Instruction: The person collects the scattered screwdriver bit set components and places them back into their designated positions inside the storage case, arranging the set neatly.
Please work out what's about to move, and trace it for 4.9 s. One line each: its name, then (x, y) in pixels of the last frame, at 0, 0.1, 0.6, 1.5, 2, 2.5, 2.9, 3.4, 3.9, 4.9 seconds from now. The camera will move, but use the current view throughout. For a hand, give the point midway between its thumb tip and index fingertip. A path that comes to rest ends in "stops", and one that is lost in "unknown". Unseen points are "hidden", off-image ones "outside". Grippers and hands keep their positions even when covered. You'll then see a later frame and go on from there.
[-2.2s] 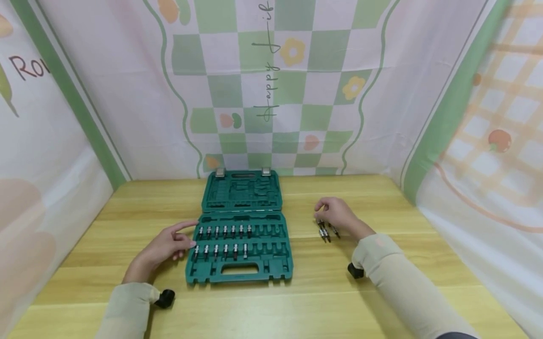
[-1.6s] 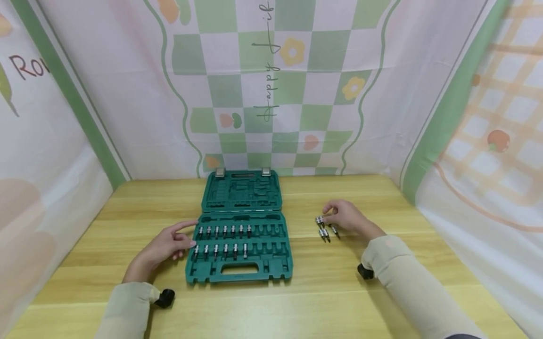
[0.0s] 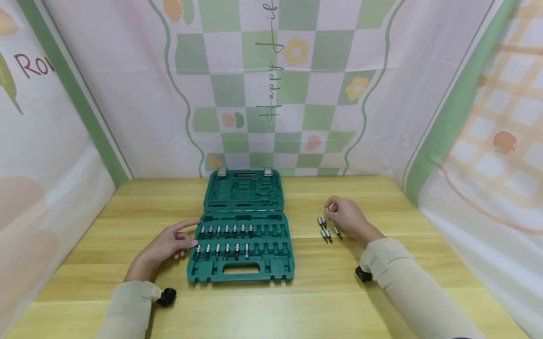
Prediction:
silver socket bit with black tip: (327, 210) (325, 210) (306, 211) (281, 213) (269, 217) (262, 223) (259, 227) stops
right hand: (337, 211) (334, 210) (316, 211) (291, 214) (279, 218) (272, 223) stops

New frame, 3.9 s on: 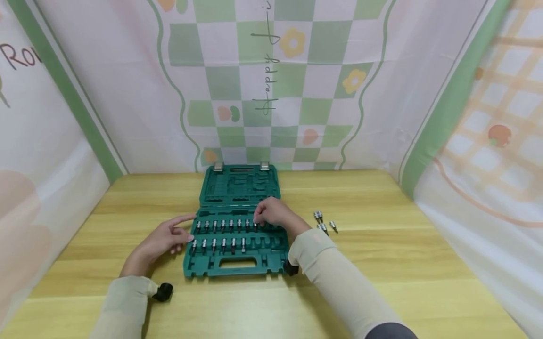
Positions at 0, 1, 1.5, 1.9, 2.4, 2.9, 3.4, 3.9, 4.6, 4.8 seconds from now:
right hand: (266, 220) (267, 218) (283, 208) (300, 207) (322, 206) (332, 213) (332, 215) (335, 212) (333, 206) (329, 207)

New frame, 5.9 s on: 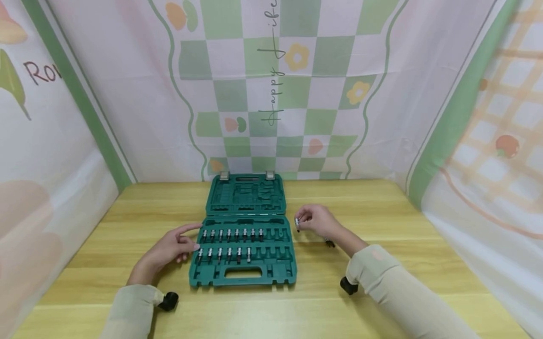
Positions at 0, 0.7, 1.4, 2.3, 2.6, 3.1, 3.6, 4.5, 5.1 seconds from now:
thick silver socket bit with black tip: (297, 224) (286, 233) (275, 238) (261, 243) (260, 245) (258, 250) stops
right hand: (308, 223) (297, 232) (285, 236) (272, 240) (270, 241) (269, 247) (269, 247) (269, 246) (272, 240)

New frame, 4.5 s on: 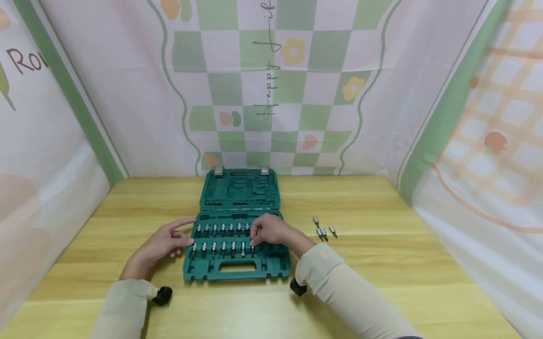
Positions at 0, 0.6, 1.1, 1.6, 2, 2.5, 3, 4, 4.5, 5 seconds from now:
silver socket bit with black tip: (316, 221) (316, 221) (316, 221) (316, 221) (316, 221) (316, 221) (316, 220) (320, 209) (305, 208) (292, 212)
right hand: (264, 241) (267, 236) (279, 224) (295, 215) (310, 212) (318, 215) (325, 220) (330, 207) (316, 206) (303, 209)

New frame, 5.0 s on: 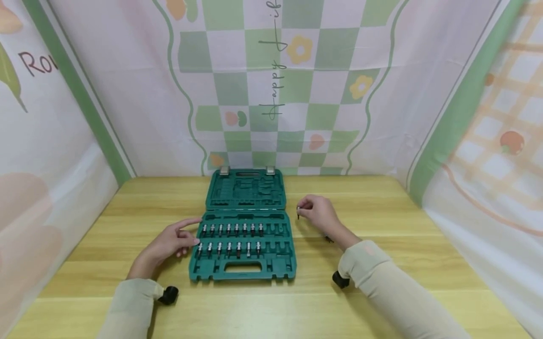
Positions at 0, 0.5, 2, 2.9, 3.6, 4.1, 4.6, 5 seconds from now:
silver socket bit with black tip: (298, 213) (288, 218) (269, 228) stops
right hand: (309, 210) (299, 215) (280, 225) (279, 224) (284, 220) (303, 217) (323, 218) (333, 220)

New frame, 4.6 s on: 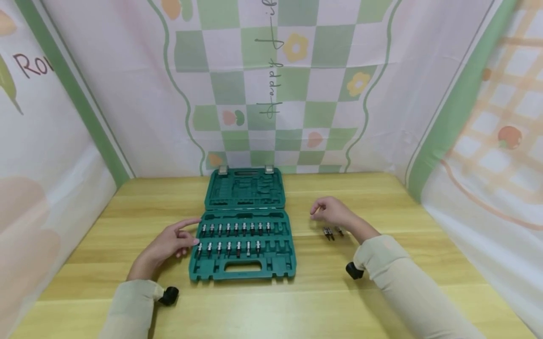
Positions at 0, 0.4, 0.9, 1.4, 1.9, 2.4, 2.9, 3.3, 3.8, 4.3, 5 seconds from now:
silver socket bit with black tip: (340, 231) (340, 231) (340, 231) (339, 229) (338, 225) (335, 220) (322, 212) (313, 214) (299, 215) (283, 218) (276, 225)
right hand: (323, 216) (332, 218) (342, 222) (350, 229) (348, 226) (346, 221) (334, 212) (324, 212) (310, 212) (295, 215) (287, 222)

